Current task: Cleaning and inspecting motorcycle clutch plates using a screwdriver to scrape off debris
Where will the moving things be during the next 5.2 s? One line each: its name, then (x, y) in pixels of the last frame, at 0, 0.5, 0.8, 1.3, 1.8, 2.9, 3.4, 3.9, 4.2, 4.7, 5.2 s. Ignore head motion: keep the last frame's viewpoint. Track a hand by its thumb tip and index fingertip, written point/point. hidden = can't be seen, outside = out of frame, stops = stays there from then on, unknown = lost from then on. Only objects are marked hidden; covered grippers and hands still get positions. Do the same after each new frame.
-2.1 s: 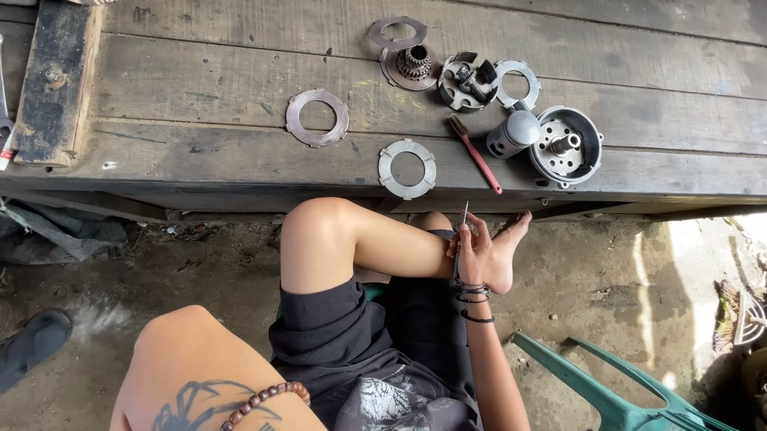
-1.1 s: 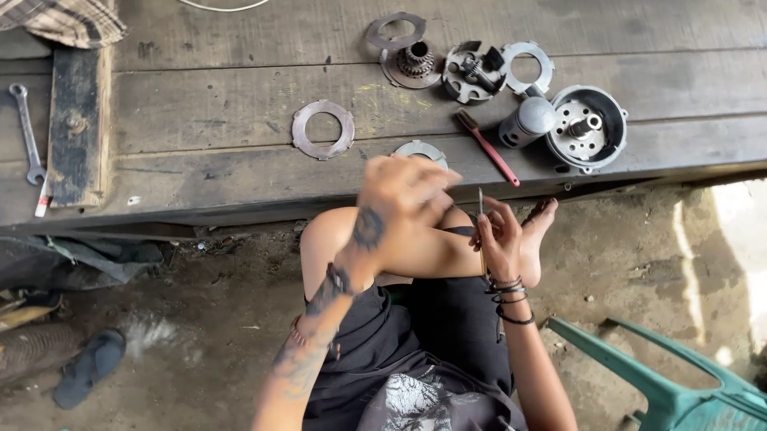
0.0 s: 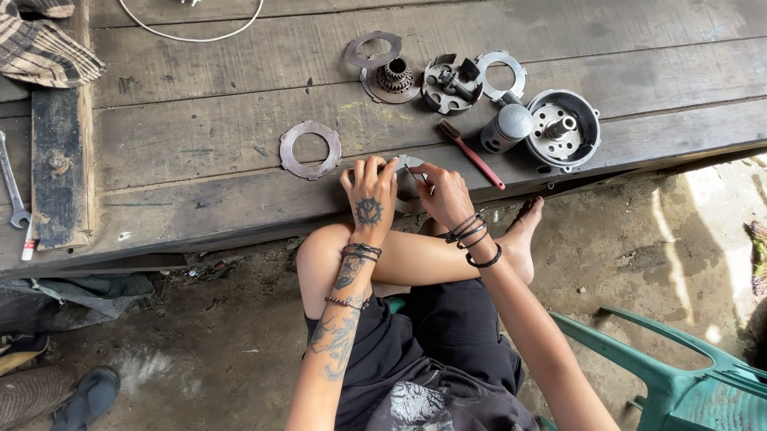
grey grooved clutch plate: (407, 183) (407, 183) (405, 182) (405, 183) (407, 182) (404, 182) (403, 180) (406, 183) (411, 185) (408, 206) (408, 206)
thin flat screwdriver: (423, 186) (418, 181) (417, 181) (416, 181) (417, 180) (416, 180) (415, 179) (416, 181) (444, 215) (510, 250) (495, 283)
left hand: (391, 175)/(394, 165) (390, 173)/(395, 166) (390, 172)/(395, 166) (390, 172)/(396, 167) (390, 171)/(396, 166) (389, 174)/(395, 167) (389, 173)/(395, 165) (389, 173)/(396, 166) (393, 176)/(397, 163) (373, 185)/(357, 159) (326, 279)/(295, 264)
right hand: (423, 183)/(413, 171) (415, 183)/(411, 175) (413, 183)/(410, 175) (414, 178)/(411, 172) (414, 178)/(411, 174) (412, 177)/(410, 171) (412, 178)/(409, 172) (412, 182)/(410, 175) (439, 212)/(436, 192) (510, 249)/(502, 228) (496, 277)/(484, 253)

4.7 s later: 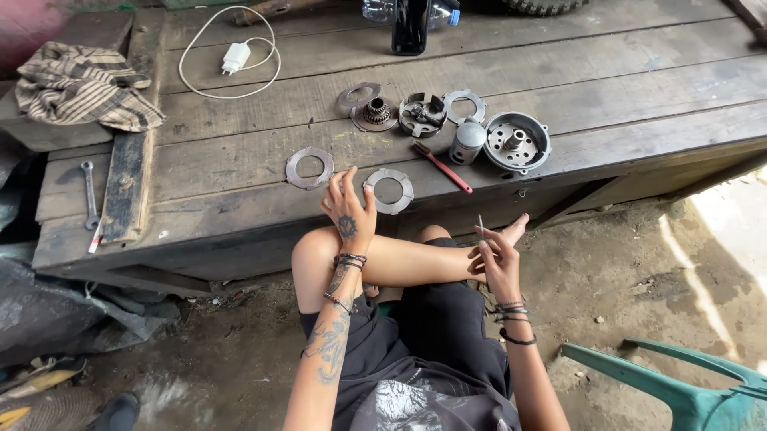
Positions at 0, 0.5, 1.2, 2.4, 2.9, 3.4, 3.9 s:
thin flat screwdriver: (484, 243) (462, 256) (473, 266) (514, 241) (522, 243) (467, 245) (427, 208)
left hand: (369, 189)/(356, 168) (323, 239)/(300, 220) (277, 297)/(252, 284) (320, 277)/(318, 270) (324, 273)/(321, 267) (326, 261)/(327, 253) (382, 203)/(385, 194)
right hand: (483, 241)/(476, 225) (460, 249)/(451, 230) (470, 255)/(459, 238) (514, 235)/(508, 220) (522, 236)/(517, 223) (465, 240)/(456, 227) (424, 207)/(417, 193)

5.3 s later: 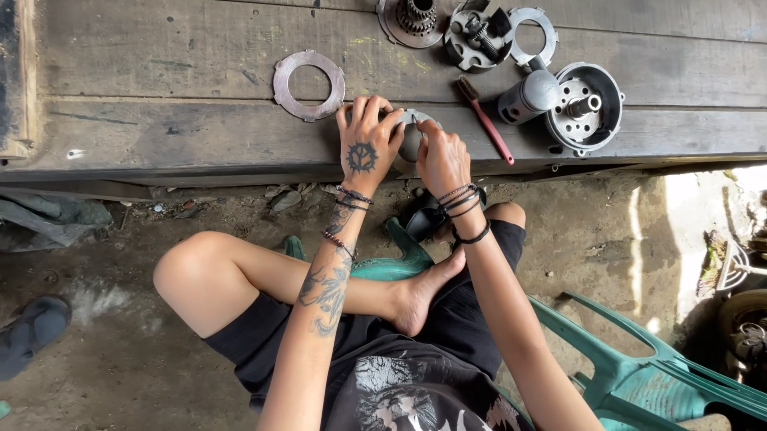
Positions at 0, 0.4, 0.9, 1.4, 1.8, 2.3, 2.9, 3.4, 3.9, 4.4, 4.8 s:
grey grooved clutch plate: (411, 140) (412, 141) (412, 139) (412, 141) (411, 144) (412, 159) stops
thin flat screwdriver: (425, 138) (427, 145) (424, 144) (424, 141) (430, 143) (426, 164) (422, 170) (421, 167) stops
left hand: (402, 118)/(399, 112) (404, 120)/(398, 115) (403, 120)/(398, 116) (403, 122)/(399, 117) (403, 126)/(399, 121) (401, 144)/(401, 133) (411, 123)/(396, 133) (414, 118)/(395, 132) (411, 114)/(395, 129) stops
right hand: (424, 145)/(418, 129) (425, 147)/(420, 135) (423, 150)/(419, 134) (422, 146)/(418, 131) (428, 148)/(422, 133) (427, 168)/(422, 142) (422, 171)/(420, 149) (421, 170)/(417, 149) (420, 167)/(417, 148) stops

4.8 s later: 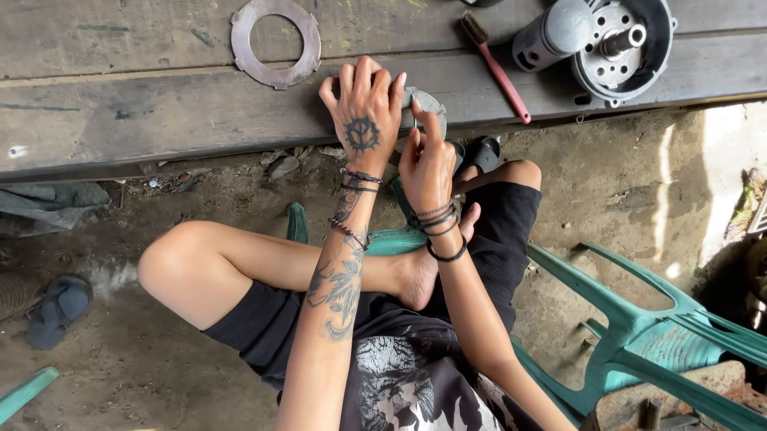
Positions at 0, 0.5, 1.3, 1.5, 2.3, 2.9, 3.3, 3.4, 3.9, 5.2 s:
grey grooved clutch plate: (411, 121) (411, 124) (410, 122) (411, 121) (411, 124) (410, 126) (409, 128) (409, 132) (422, 134) (411, 126)
thin flat screwdriver: (416, 129) (416, 132) (415, 139) (416, 131) (417, 132) (417, 144) (449, 183) (451, 188) (467, 163) (463, 155)
left hand: (401, 73)/(386, 93) (400, 74)/(386, 91) (402, 74)/(384, 89) (402, 75)/(384, 88) (401, 75)/(386, 94) (400, 74)/(387, 92) (401, 75)/(386, 92) (401, 76)/(385, 94) (392, 100)/(380, 119) (396, 96)/(387, 110)
right hand: (416, 133)/(413, 114) (417, 132)/(413, 111) (418, 137)/(412, 117) (417, 133)/(412, 114) (419, 136)/(413, 116) (417, 142)/(412, 125) (444, 176)/(440, 174) (442, 178)/(433, 180) (450, 155)/(445, 151) (446, 140)/(441, 132)

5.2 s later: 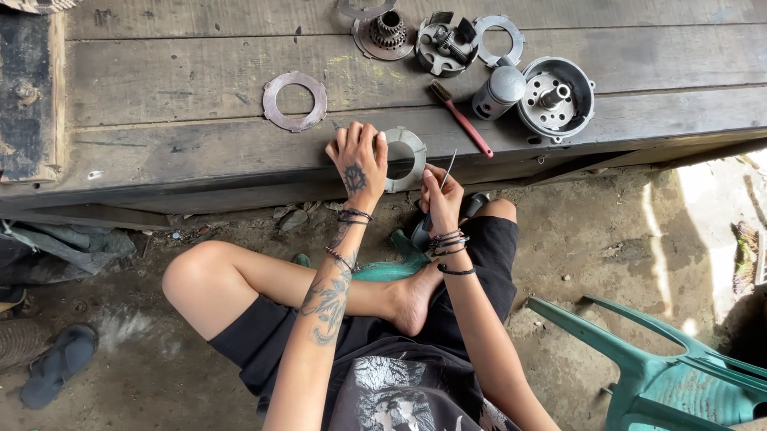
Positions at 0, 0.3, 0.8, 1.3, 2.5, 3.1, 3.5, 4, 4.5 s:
thin flat screwdriver: (442, 184) (445, 182) (443, 180) (445, 186) (405, 164) (402, 157) (401, 165) (402, 157) (402, 163)
left hand: (382, 132)/(376, 144) (377, 133)/(374, 146) (377, 123)/(370, 141) (380, 116)/(369, 137) (396, 122)/(375, 139) stops
right hand: (427, 173)/(423, 168) (427, 169)/(426, 163) (423, 169)/(422, 169) (446, 178)/(426, 167) (408, 167)/(400, 149) stops

